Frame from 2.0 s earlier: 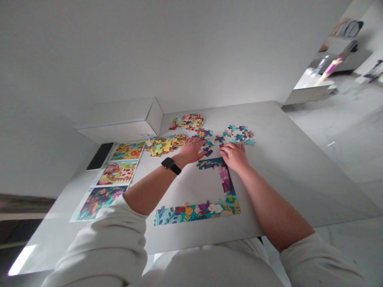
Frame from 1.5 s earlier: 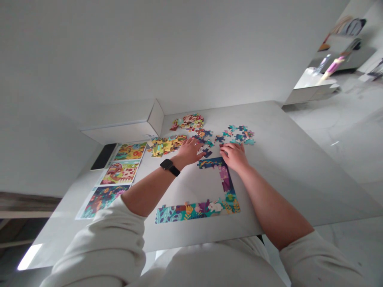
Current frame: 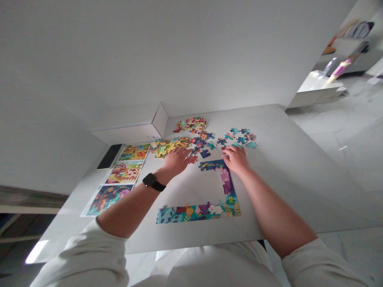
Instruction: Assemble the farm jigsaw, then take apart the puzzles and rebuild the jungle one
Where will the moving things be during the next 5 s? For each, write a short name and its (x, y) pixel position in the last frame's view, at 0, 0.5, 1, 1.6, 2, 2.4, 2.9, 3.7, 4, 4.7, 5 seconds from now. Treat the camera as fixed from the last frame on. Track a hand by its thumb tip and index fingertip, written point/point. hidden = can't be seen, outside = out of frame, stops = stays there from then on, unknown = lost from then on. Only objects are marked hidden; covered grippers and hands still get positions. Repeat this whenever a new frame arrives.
navy puzzle piece with orange crescent: hidden hidden (201, 133) (192, 160) (199, 165) (209, 163) (211, 164) (200, 174) (201, 177) (192, 167) (190, 167)
left hand: (190, 157)/(192, 151) (205, 138)/(201, 135) (204, 138)/(201, 138) (187, 164)/(186, 164) (193, 171)/(191, 170) (187, 171)/(189, 166) (186, 171)/(186, 159) (196, 178)/(198, 171) (195, 179)/(200, 176) (190, 194)/(195, 172) (197, 213)/(203, 182)
right hand: (223, 156)/(221, 153) (224, 155)/(221, 153) (224, 155)/(221, 153) (220, 155)/(217, 151) (201, 166)/(202, 161) (208, 164)/(212, 161) (211, 163)/(213, 160) (203, 174)/(202, 170) (213, 165)/(209, 163) (212, 181)/(207, 168) (213, 188)/(207, 167)

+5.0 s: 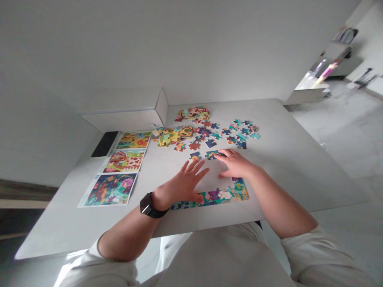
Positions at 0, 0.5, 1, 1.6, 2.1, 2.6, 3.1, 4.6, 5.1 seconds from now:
left hand: (204, 199)/(210, 170) (212, 203)/(218, 174) (199, 169)/(200, 160) (202, 168)/(204, 161) (199, 161)/(202, 161) (200, 162)/(203, 161) (200, 162)/(203, 161) (196, 162)/(199, 158) (194, 161)/(197, 156)
right hand: (218, 176)/(212, 157) (223, 174)/(218, 159) (222, 162)/(220, 158) (222, 157)/(220, 155) (224, 153)/(221, 152) (251, 136)/(250, 130) (261, 139)/(259, 136) unknown

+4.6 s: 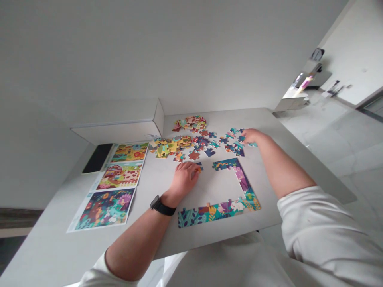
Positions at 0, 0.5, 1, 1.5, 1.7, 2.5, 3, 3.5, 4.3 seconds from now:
navy and teal edge puzzle piece: hidden (239, 135) (212, 168) (207, 169) (210, 168) stops
left hand: (196, 171)/(200, 168) (195, 171)/(197, 166) (200, 175)/(205, 172) (205, 178)/(207, 170) (203, 176)/(206, 170) stops

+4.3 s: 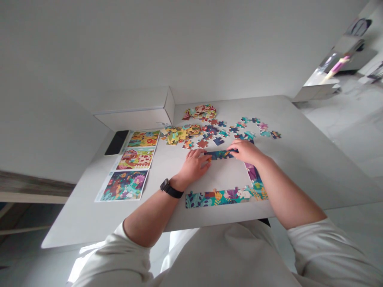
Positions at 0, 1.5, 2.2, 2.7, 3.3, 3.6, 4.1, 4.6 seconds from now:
left hand: (209, 164)/(212, 158) (215, 194)/(218, 162) (198, 152)/(201, 147) (201, 155)/(204, 152) stops
right hand: (231, 152)/(225, 152) (257, 179)/(244, 157) (250, 139)/(246, 132) (255, 139)/(247, 137) (255, 143)/(249, 140) (257, 141)/(253, 142) (256, 141)/(253, 141) (250, 142)/(246, 141)

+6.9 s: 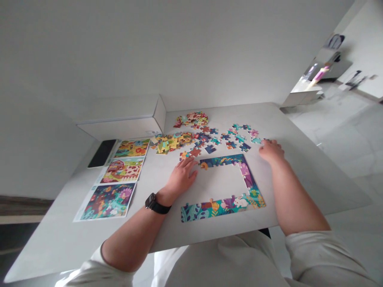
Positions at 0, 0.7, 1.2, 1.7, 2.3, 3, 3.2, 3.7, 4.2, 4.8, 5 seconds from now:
left hand: (195, 171)/(199, 163) (198, 170)/(201, 160) (199, 169)/(201, 160) (197, 170)/(200, 161) (197, 170)/(200, 161) (196, 167)/(199, 159) (196, 167)/(198, 160) (195, 167)/(198, 160) (193, 164)/(195, 160) stops
right hand: (261, 147)/(262, 143) (262, 147)/(263, 142) (216, 141)/(210, 136) (212, 143)/(211, 136) (221, 142)/(214, 139) (247, 141)/(243, 138) (257, 144)/(253, 141) (258, 145)/(255, 141) (262, 146)/(258, 143) (265, 145)/(262, 139) (261, 146)/(255, 142)

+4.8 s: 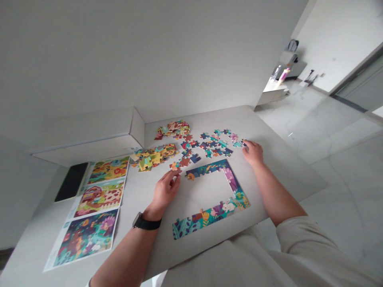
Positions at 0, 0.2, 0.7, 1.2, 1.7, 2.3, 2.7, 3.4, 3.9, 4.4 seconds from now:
dark blue edge puzzle piece: (227, 151) (227, 151) (228, 152) (230, 153) (221, 154) (185, 176) (183, 177) (183, 177) stops
left hand: (179, 177)/(181, 172) (178, 177)/(181, 172) (179, 177)/(180, 172) (178, 180)/(186, 172) (179, 177)/(183, 171) (186, 181)/(187, 176) (181, 182)/(184, 177) (183, 183)/(188, 179) (185, 185)/(189, 179) (188, 188)/(190, 178)
right hand: (245, 148)/(242, 142) (241, 149)/(236, 146) (229, 155)/(230, 150) (232, 157)/(231, 150) (224, 155)/(221, 148) (195, 169)/(191, 164) (199, 168)/(194, 168) (197, 173)/(193, 172) (197, 174)/(192, 173) (197, 170)/(192, 166)

